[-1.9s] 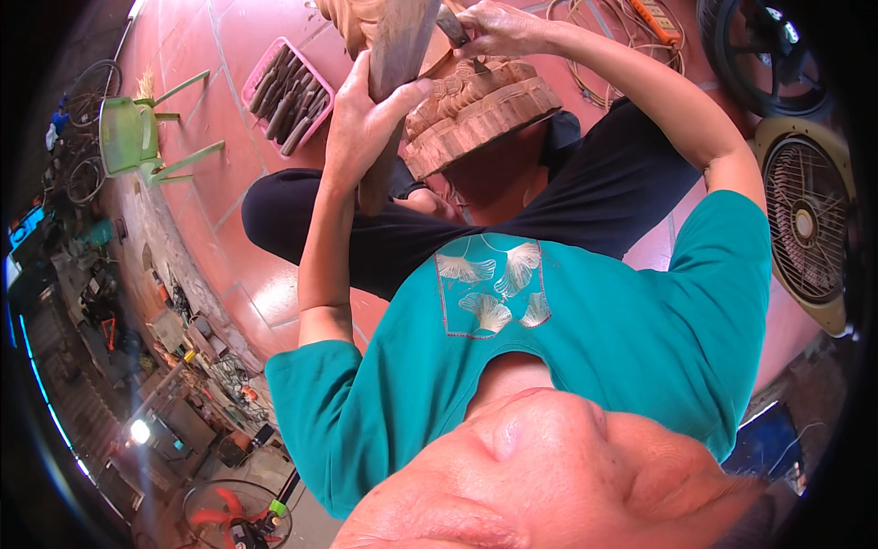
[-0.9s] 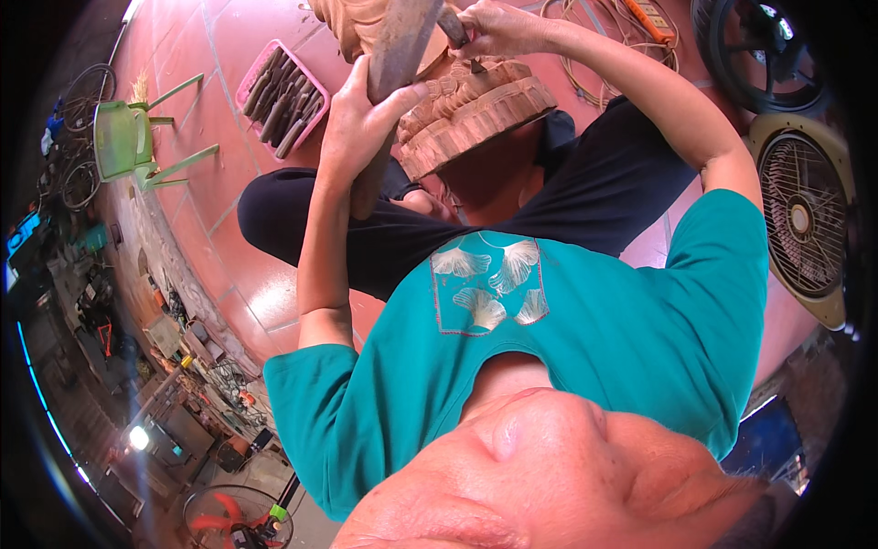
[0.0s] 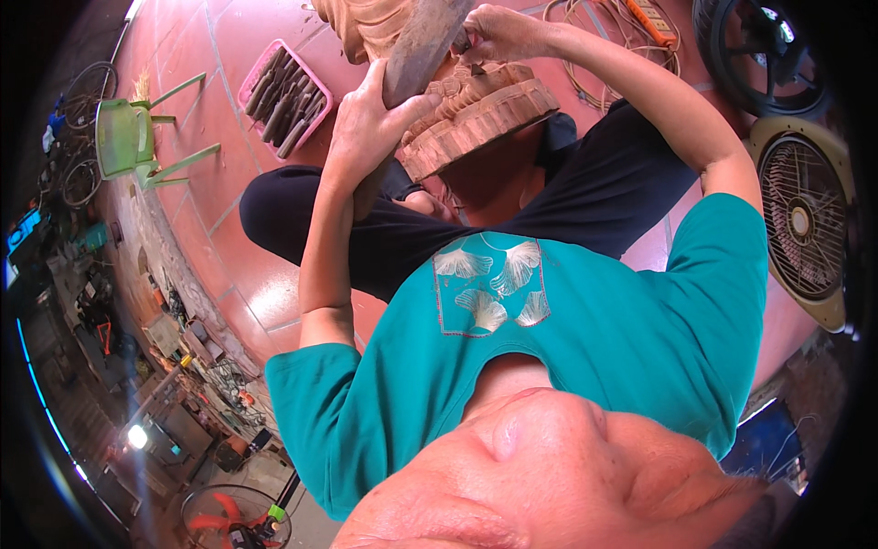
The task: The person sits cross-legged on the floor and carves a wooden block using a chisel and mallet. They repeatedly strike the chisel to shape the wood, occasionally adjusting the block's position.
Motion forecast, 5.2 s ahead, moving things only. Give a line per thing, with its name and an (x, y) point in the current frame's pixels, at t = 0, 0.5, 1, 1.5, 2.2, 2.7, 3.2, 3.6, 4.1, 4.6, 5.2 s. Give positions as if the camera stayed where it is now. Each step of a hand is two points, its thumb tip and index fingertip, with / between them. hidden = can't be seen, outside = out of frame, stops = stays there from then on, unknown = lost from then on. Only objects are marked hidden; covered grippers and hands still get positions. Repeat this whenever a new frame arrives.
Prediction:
long wooden mallet: (405, 80) (415, 76) (410, 75) (397, 78) (398, 77) (407, 80) (407, 82) (423, 80) (414, 80) (411, 76) (412, 71)
carving chisel: (464, 41) (473, 36) (472, 37) (469, 31) (469, 39) (468, 45) (472, 37) (485, 39) (476, 41) (485, 26) (493, 23)
left hand: (430, 98)/(399, 76) (435, 92)/(407, 74) (437, 92)/(405, 67) (430, 83)/(402, 63) (436, 87)/(404, 65) (433, 95)/(402, 71) (442, 97)/(402, 77) (448, 100)/(406, 76) (439, 96)/(405, 76) (443, 91)/(409, 70) (450, 83)/(419, 57)
right hand: (462, 57)/(462, 46) (474, 53)/(470, 46) (475, 55)/(472, 48) (471, 50)/(475, 45) (475, 58)/(476, 52) (469, 61)/(464, 52) (472, 57)/(470, 50) (472, 59)/(469, 53) (478, 61)/(478, 57) (489, 46)/(483, 42) (493, 43)/(490, 39)

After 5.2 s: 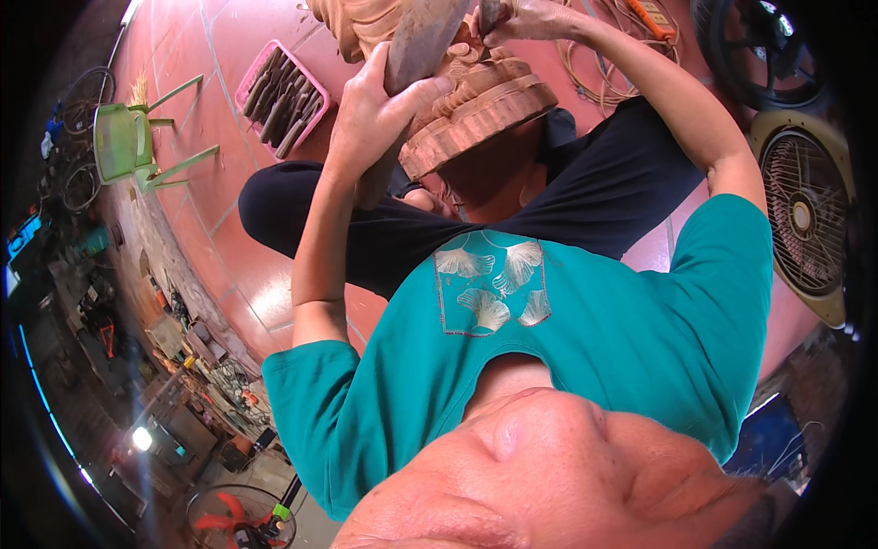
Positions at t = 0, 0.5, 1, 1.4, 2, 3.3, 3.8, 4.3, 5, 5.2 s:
long wooden mallet: (407, 69) (445, 35) (434, 35) (421, 26) (420, 30) (364, 95) (312, 128) (293, 151) (312, 122) (320, 125)
carving chisel: (490, 19) (508, 21) (499, 20) (503, 16) (501, 17) (489, 9) (427, 32) (392, 63) (384, 70) (383, 71)
left hand: (445, 80)/(414, 54) (474, 60)/(435, 20) (461, 55)/(422, 22) (461, 36)/(430, 1) (464, 35)/outside (405, 18)/outside (315, 54)/(312, 33) (287, 81)/(283, 62) (334, 112)/(321, 106) (343, 118)/(330, 112)
right hand: (490, 39)/(486, 35) (491, 38)/(482, 32) (493, 43)/(483, 38) (499, 35)/(492, 25) (497, 37)/(491, 29) (489, 20)/(484, 14) (429, 48)/(425, 35) (396, 80)/(389, 70) (396, 91)/(380, 79) (392, 96)/(375, 84)

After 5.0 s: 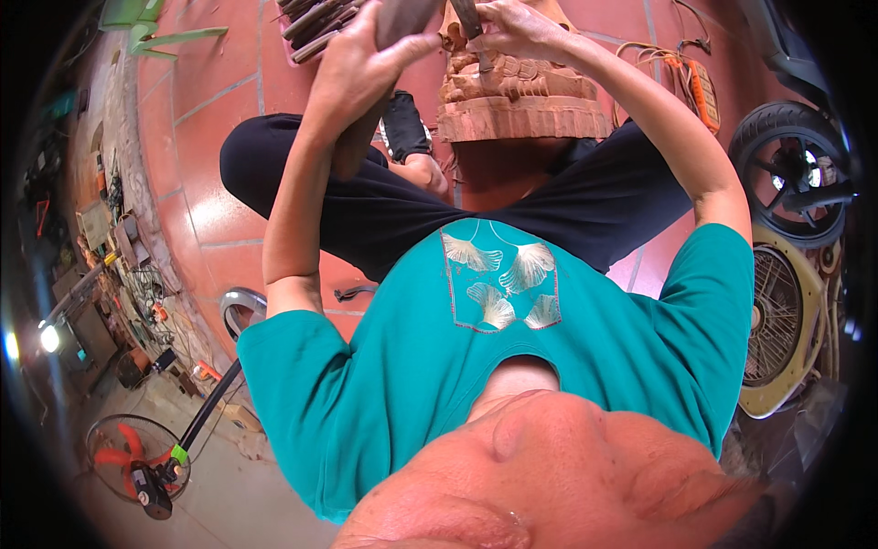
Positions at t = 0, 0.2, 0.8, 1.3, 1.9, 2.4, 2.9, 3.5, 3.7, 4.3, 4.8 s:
long wooden mallet: (394, 34) (398, 42) (388, 36) (376, 32) (409, 36) (383, 30) (387, 71) (377, 68) (372, 65) stops
carving chisel: (471, 25) (471, 25) (482, 20) (474, 22) (480, 21) (466, 24) (453, 29) (458, 26) (456, 28) (450, 34) (468, 16)
left hand: (432, 37)/(408, 24) (433, 48)/(410, 35) (426, 31)/outside (420, 17)/outside (441, 54)/(408, 32) (417, 33)/(393, 6) (418, 76)/(394, 59) (412, 70)/(389, 52) (407, 65)/(385, 50) (407, 63)/(386, 44) (402, 65)/(378, 44)
right hand: (472, 50)/(460, 31) (467, 52)/(454, 32) (477, 41)/(470, 27) (475, 45)/(462, 29) (467, 37)/(453, 24) (464, 44)/(459, 32) (449, 48)/(448, 28) (457, 47)/(451, 34) (452, 34)/(451, 39) (453, 51)/(452, 37) (459, 25)/outside

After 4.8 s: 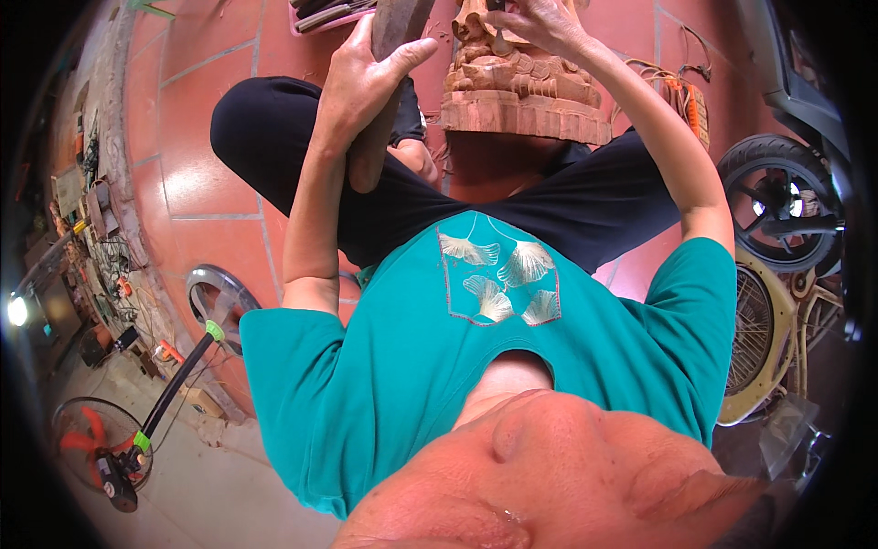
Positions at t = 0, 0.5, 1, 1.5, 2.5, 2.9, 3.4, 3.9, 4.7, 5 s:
long wooden mallet: (392, 38) (398, 37) (398, 44) (400, 50) (390, 51) (387, 47) (369, 37) (378, 44) (378, 48) (364, 46)
carving chisel: (495, 8) (461, 22) (457, 24) (468, 13) (446, 26) (449, 21) (453, 17) (442, 25) (448, 38) (443, 43)
left hand: (429, 42)/(404, 18) (434, 40)/(410, 21) (428, 50)/(403, 32) (439, 58)/(403, 36) (422, 57)/(390, 41) (416, 54)/(388, 42) (397, 27)/(386, 29) (407, 38)/(394, 42) (408, 36)/(389, 26) (392, 38)/(376, 32)
right hand: (485, 16)/outside (458, 37)/(462, 26) (451, 40)/(457, 27) (463, 11)/(462, 17) (446, 40)/(453, 27) (446, 36)/(456, 23) (443, 31)/(452, 17) (438, 40)/(446, 26) (447, 63)/(454, 43) (448, 65)/(446, 46)

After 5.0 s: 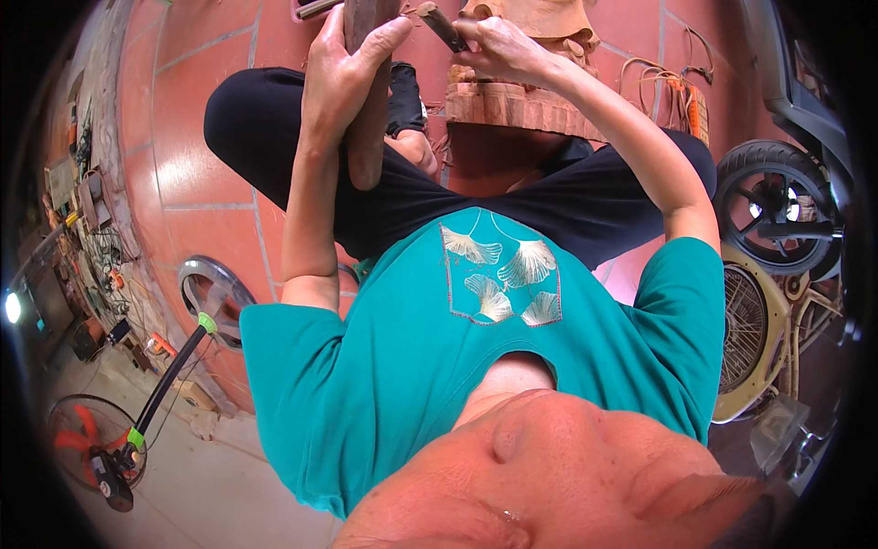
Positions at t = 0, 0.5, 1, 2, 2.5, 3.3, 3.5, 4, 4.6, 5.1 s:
long wooden mallet: (370, 33) (357, 50) (393, 75) (406, 77) (410, 71) (411, 68) (407, 58) (418, 31) (588, 27) (569, 53)
carving chisel: (449, 34) (448, 41) (464, 32) (467, 41) (474, 39) (510, 23) (559, 34) (570, 83) (567, 84) (561, 87)
left hand: (401, 26)/(383, 20) (398, 59)/(380, 55) (424, 95)/(411, 76) (434, 102)/(418, 80) (445, 94)/(425, 72) (443, 88)/(430, 67) (438, 78)/(426, 59) outside (559, 24)/outside (549, 64)/(614, 34)
right hand: (452, 57)/(451, 37) (452, 65)/(453, 44) (470, 58)/(469, 37) (467, 61)/(468, 41) (477, 59)/(476, 40) (492, 37)/(505, 23) (534, 33)/(554, 25) (547, 78)/(556, 72) (543, 77)/(558, 73) (541, 72)/(550, 72)

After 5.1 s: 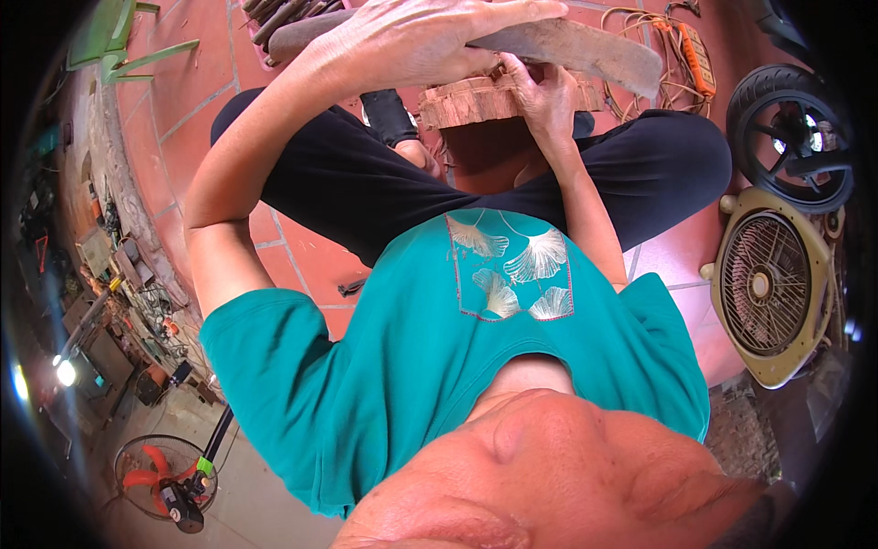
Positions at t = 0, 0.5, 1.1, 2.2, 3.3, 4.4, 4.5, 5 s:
long wooden mallet: (501, 34) (483, 22) (488, 12) (480, 10) hidden (171, 97) (165, 96) (149, 87)
carving chisel: (528, 65) (537, 54) (557, 51) (520, 42) (553, 35) hidden hidden hidden
left hand: (484, 54)/outside (480, 43)/outside (474, 25)/outside (471, 31)/outside outside unknown
right hand: (502, 56)/(514, 52) (513, 50)/(524, 47) (531, 46)/(539, 41) (501, 35)/(519, 32) (531, 31)/(534, 29) (337, 5)/(322, 3) (316, 9)/outside (302, 57)/(297, 48)

